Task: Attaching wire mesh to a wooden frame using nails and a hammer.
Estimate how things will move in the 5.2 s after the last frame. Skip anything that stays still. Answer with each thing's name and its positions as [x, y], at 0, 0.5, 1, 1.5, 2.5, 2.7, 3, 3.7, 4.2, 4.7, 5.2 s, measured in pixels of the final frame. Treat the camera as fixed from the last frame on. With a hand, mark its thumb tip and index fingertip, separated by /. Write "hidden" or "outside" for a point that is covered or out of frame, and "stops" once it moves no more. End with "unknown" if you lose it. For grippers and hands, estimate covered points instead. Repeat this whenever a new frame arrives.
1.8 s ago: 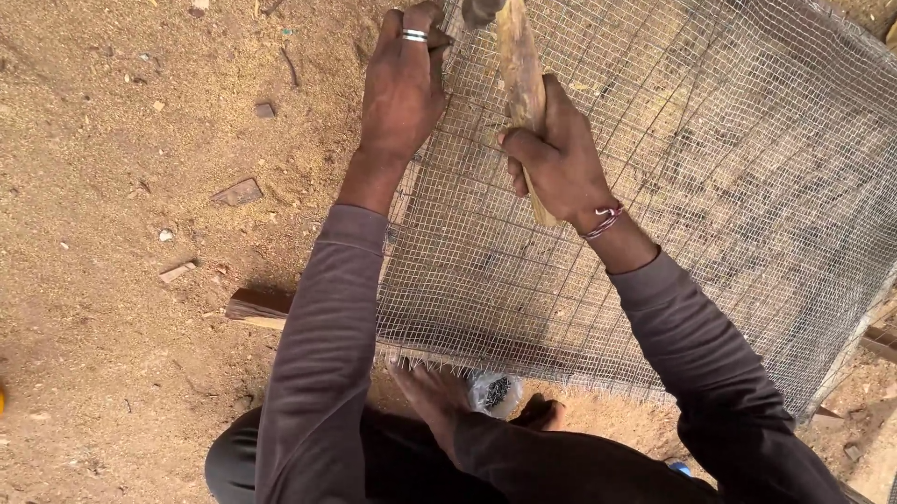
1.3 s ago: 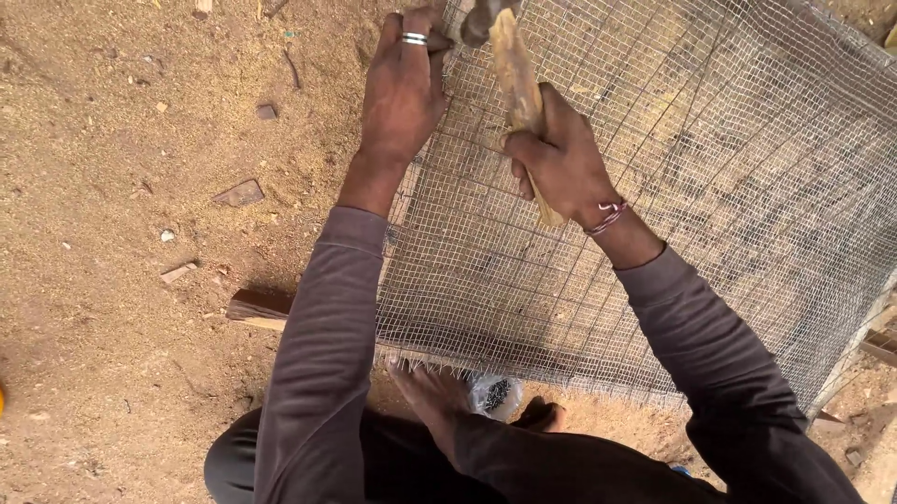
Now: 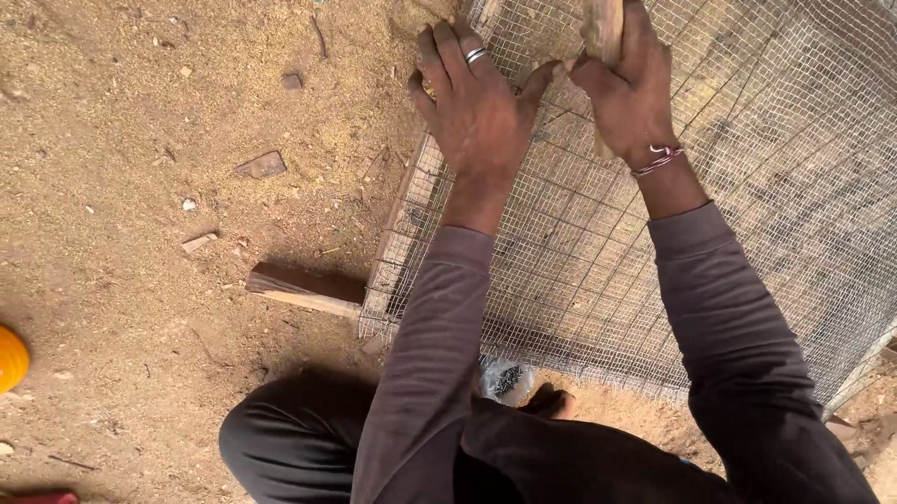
ball-peen hammer with wooden handle: [604, 35] [607, 51] [598, 53] [564, 51] [608, 43] [559, 49] [568, 31] [634, 67] [629, 75] [613, 89] [632, 79]
left hand: [556, 72]/[454, 25] [570, 56]/[468, 13] [555, 51]/[468, 14] [559, 52]/[470, 10] [557, 52]/[461, 13] [545, 57]/[464, 14] [555, 48]/[461, 6] [555, 46]/[453, 12] [554, 53]/[473, 40] [546, 43]/[489, 24] [543, 40]/[488, 21]
right hand: [575, 66]/[594, 27] [579, 69]/[593, 39] [580, 38]/[572, 40] [574, 44]/[573, 54] [583, 45]/[584, 34] [557, 60]/[563, 48] [570, 40]/[573, 28] [630, 3]/[603, 31] [615, 22]/[603, 19] [597, 31]/[585, 42] [598, 40]/[590, 58]

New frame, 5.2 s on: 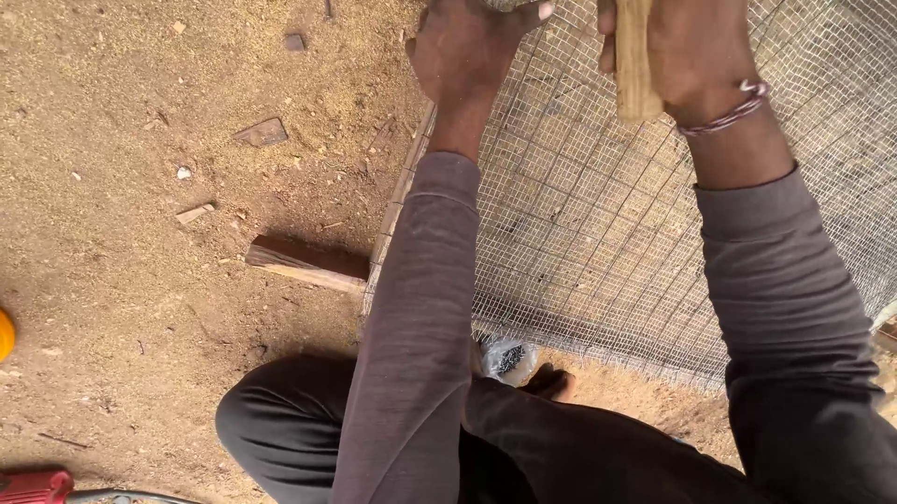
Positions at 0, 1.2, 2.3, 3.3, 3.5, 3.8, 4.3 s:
ball-peen hammer with wooden handle: [634, 49] [554, 20] [534, 29] [580, 22] [574, 19] [569, 23] outside
left hand: [541, 15]/outside [520, 116]/[414, 44] [511, 350]/[524, 341] [503, 323]/[511, 313] [500, 322]/[515, 312] [510, 335]/[526, 324] [504, 337]/[514, 329]
right hand: [597, 7]/[589, 30] [566, 73]/outside [529, 92]/[556, 57] [553, 87]/[586, 56] [553, 87]/[596, 40] [546, 88]/[582, 50] outside

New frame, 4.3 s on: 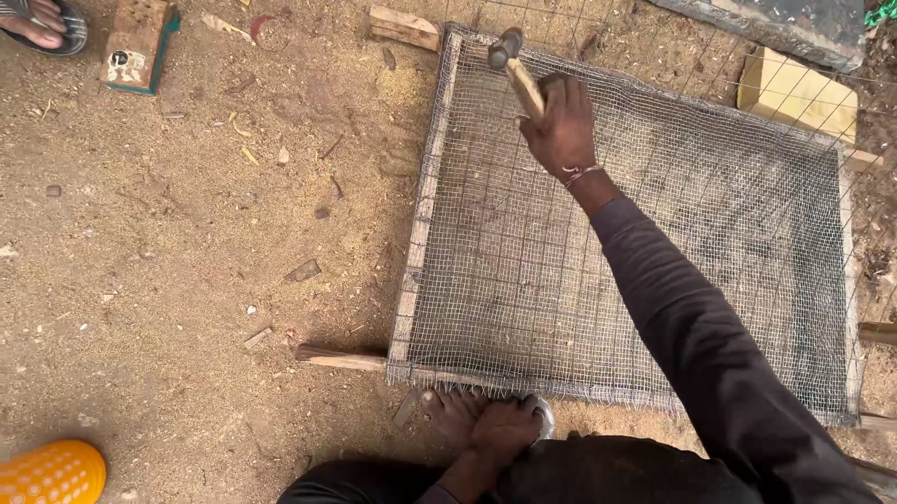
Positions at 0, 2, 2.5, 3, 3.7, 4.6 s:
ball-peen hammer with wooden handle: [524, 85] [517, 113] [520, 119] [520, 116] [533, 98] [466, 116]
right hand: [516, 126]/[540, 96] [519, 143]/[522, 99] [518, 145]/[522, 104] [517, 142]/[520, 99] [514, 124]/[529, 86] [457, 123]/[451, 87]

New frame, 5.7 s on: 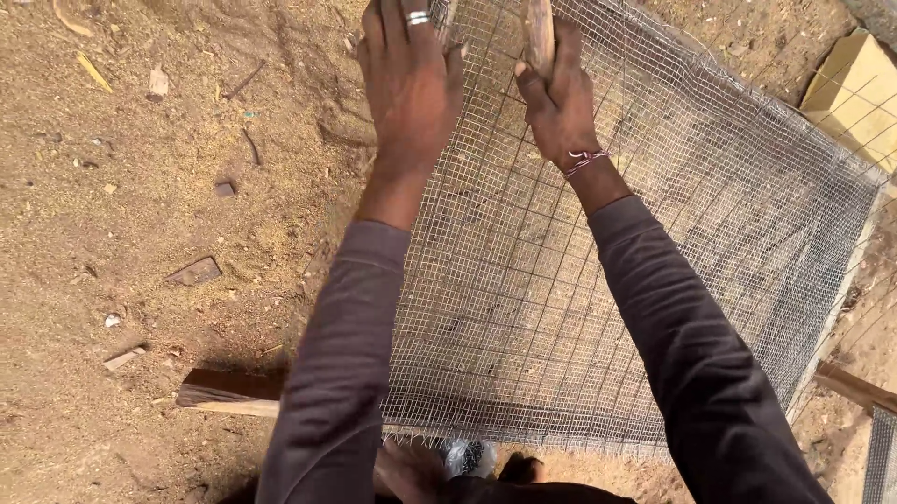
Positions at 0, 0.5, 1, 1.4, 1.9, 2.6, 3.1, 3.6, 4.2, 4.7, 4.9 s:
ball-peen hammer with wooden handle: [540, 35] [507, 20] [514, 40] [512, 39] [485, 70] [563, 33] [483, 76] [571, 26] [582, 27] [513, 23] [483, 21]
left hand: [458, 50]/[428, 0] [502, 118]/[483, 69] [518, 138]/[490, 75] [546, 174]/[492, 76] [548, 179]/[507, 73] [549, 177]/[505, 68] [552, 174]/[518, 71] [562, 175]/[497, 62] [553, 169]/[485, 54] [549, 172]/[492, 62] [550, 171]/[492, 57]
right hand: [523, 66]/[551, 18] [502, 66]/[519, 19] [505, 87]/[509, 7] [502, 69]/outside [508, 86]/outside [550, 65]/outside [498, 81]/outside outside outside unknown

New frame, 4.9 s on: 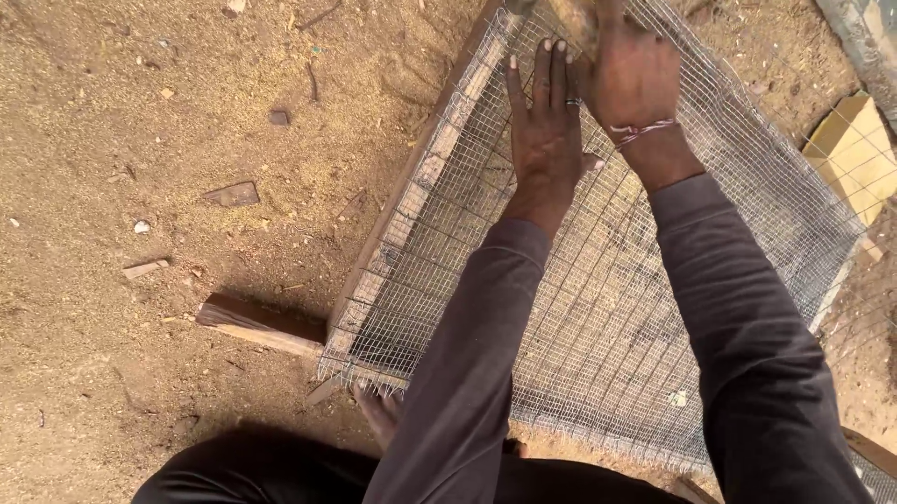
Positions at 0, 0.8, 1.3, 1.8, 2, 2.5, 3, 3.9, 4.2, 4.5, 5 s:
ball-peen hammer with wooden handle: [572, 21] [591, 12] [631, 16] [677, 423] [651, 469] [640, 468] [659, 449] [757, 206] [691, 167] [644, 167] [634, 177]
left hand: [598, 168]/[572, 54] [603, 165]/[578, 60] [497, 367]/[495, 358] [452, 372]/[452, 368] [448, 378]/[449, 373] [459, 394]/[459, 378] [444, 422]/[454, 408] [426, 415]/[432, 407] [460, 383]/[462, 378] [519, 288]/[514, 282] [570, 136]/[580, 127]
right hand: [591, 48]/outside [587, 55]/[616, 19] [611, 68]/[659, 29] [632, 421]/[645, 426] [610, 465]/[621, 473] [610, 483]/[618, 466] [617, 477]/[625, 442] [692, 226]/[743, 227] [648, 188]/[708, 175] [618, 192]/[655, 172] [607, 209]/[641, 169]

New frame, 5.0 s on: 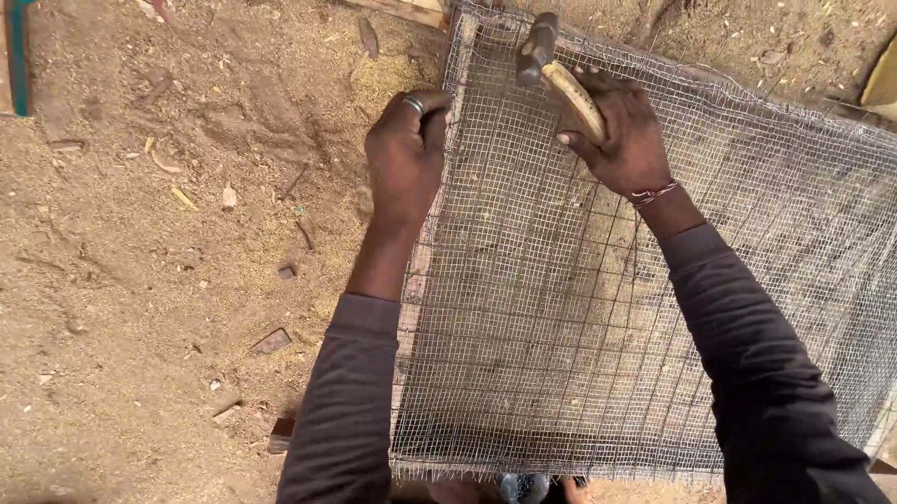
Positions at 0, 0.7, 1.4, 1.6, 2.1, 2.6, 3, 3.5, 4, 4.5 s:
ball-peen hammer with wooden handle: [572, 95] [582, 99] [629, 45] [607, 24] [504, 76] [515, 66] [562, 16] [579, 15] outside outside
left hand: [442, 113]/[448, 98] [455, 36]/[464, 35] [443, 71]/[442, 14] [441, 70]/[437, 15] [443, 78]/[428, 6] [438, 70]/[426, 9] [449, 68]/[430, 0] [514, 117]/[505, 62] [531, 125]/[530, 97] [527, 117]/[532, 111]
right hand: [552, 145]/[579, 80] [553, 149]/[586, 106] [580, 107]/[601, 78] [558, 95]/[582, 59] [501, 126]/[513, 106] [509, 128]/[520, 103] [556, 79]/[567, 50] [562, 72]/[571, 54] [556, 68]/[555, 29] [522, 53]/[530, 49]

